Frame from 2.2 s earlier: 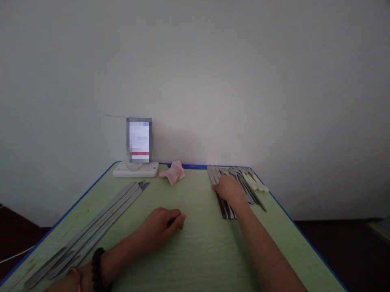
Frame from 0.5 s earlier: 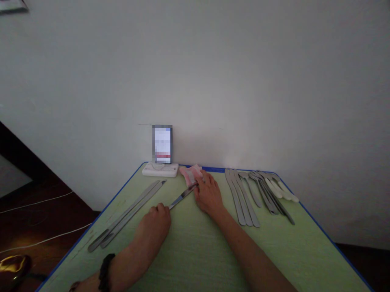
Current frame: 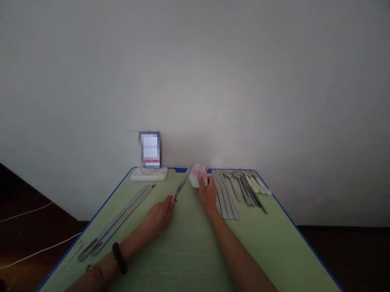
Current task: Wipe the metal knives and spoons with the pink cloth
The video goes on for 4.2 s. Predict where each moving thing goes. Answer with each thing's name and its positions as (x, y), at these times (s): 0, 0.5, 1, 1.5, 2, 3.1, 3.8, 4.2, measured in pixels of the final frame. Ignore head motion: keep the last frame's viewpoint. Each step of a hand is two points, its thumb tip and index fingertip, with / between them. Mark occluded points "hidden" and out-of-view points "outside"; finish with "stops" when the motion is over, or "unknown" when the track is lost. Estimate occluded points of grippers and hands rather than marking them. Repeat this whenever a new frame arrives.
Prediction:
metal table knife: (177, 191) (188, 172) (191, 173) (192, 176) (193, 177) (191, 180) (190, 172) (191, 173)
pink and white cloth: (198, 176) (197, 179) (193, 173) (200, 172) (192, 172) (189, 178) (193, 167) (195, 168)
left hand: (173, 203)/(176, 204) (184, 185)/(187, 188) (186, 186)/(188, 196) (187, 187)/(192, 186) (190, 192)/(191, 194) (188, 190)/(189, 197) (179, 181)/(181, 187) (182, 189)/(190, 187)
right hand: (202, 177)/(201, 180) (200, 184)/(196, 182) (208, 175)/(194, 174) (206, 176)/(193, 175) (198, 179)/(193, 181) (194, 177)/(194, 179) (200, 171)/(199, 170) (201, 171)/(199, 170)

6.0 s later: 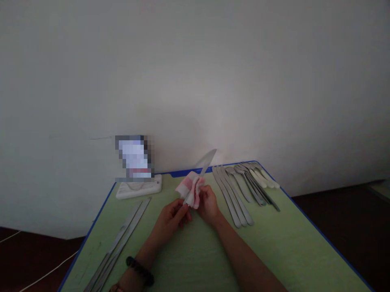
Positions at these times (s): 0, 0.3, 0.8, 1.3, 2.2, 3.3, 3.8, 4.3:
metal table knife: (197, 181) (197, 179) (197, 180) (198, 181) (196, 185) (194, 198) (196, 199) (196, 201)
pink and white cloth: (191, 189) (189, 187) (188, 190) (190, 188) (193, 188) (200, 183) (210, 179) (211, 180)
left hand: (190, 204)/(190, 211) (187, 202)/(187, 210) (188, 204)/(186, 213) (188, 203)/(188, 212) (190, 206)/(184, 223) (191, 208)/(187, 220) (192, 209)/(188, 222) (193, 210)/(188, 223)
right hand: (196, 185)/(191, 194) (188, 187)/(188, 193) (184, 189)/(187, 196) (186, 186)/(188, 194) (193, 181)/(192, 193) (202, 177)/(200, 191) (211, 174)/(206, 189) (214, 172)/(206, 184)

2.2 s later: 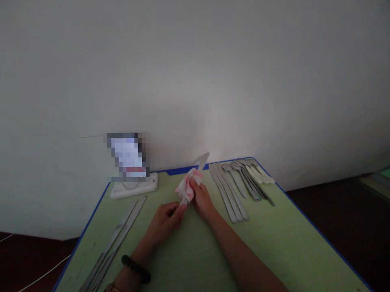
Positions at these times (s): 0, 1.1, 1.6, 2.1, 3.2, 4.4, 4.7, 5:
metal table knife: (193, 182) (191, 195) (192, 197) (192, 198) (194, 180) (200, 180) stops
pink and white cloth: (189, 185) (196, 181) (206, 176) (207, 177) (186, 188) (195, 183) stops
left hand: (186, 204)/(181, 220) (187, 205)/(183, 217) (188, 207)/(185, 219) (189, 207)/(185, 220) (186, 204)/(180, 222) (184, 202)/(180, 204) (184, 204)/(183, 205) (183, 201)/(183, 208)
right hand: (189, 178)/(188, 191) (198, 174)/(196, 188) (207, 171)/(202, 186) (210, 169)/(203, 181) (183, 188)/(185, 196) (192, 177)/(192, 187) (191, 178)/(192, 189) (188, 180)/(190, 189)

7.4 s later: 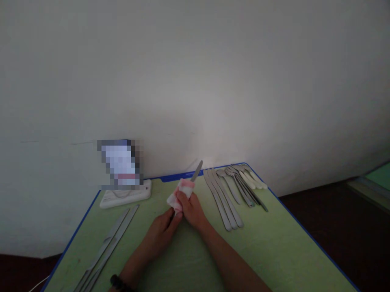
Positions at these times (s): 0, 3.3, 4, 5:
metal table knife: (186, 189) (190, 203) (192, 200) (191, 192)
pink and white cloth: (180, 195) (194, 188) (191, 191) (184, 202)
left hand: (182, 212)/(181, 221) (183, 225)/(185, 213) (188, 235)/(191, 229) (183, 221)/(186, 231)
right hand: (178, 192)/(178, 203) (193, 180)/(191, 188) (191, 181)/(185, 189) (182, 198)/(185, 207)

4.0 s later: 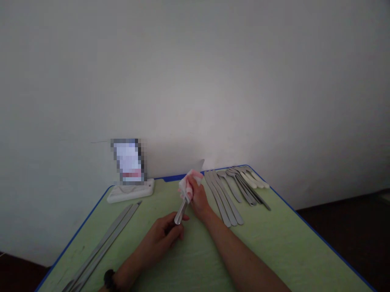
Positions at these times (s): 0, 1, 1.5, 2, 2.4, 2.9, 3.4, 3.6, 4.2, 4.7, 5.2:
metal table knife: (190, 192) (188, 184) (190, 181) (194, 185) (194, 185) (190, 184) (186, 185) stops
pink and white cloth: (190, 185) (182, 193) (183, 189) (188, 186) (189, 186) (183, 190) (179, 194) stops
left hand: (184, 223)/(188, 221) (179, 208)/(183, 222) (178, 208)/(181, 218) (177, 207)/(178, 200) (180, 212)/(180, 206) (180, 211)/(176, 225) (180, 210)/(178, 222) (180, 210)/(179, 224) (180, 212)/(180, 229) (181, 211)/(181, 225) (181, 212)/(180, 231)
right hand: (189, 175)/(184, 184) (180, 189)/(183, 198) (180, 184)/(181, 193) (188, 180)/(188, 191) (190, 179)/(188, 190) (181, 185)/(184, 195) (175, 192)/(179, 201) (175, 192)/(180, 202) (176, 191)/(181, 202) stops

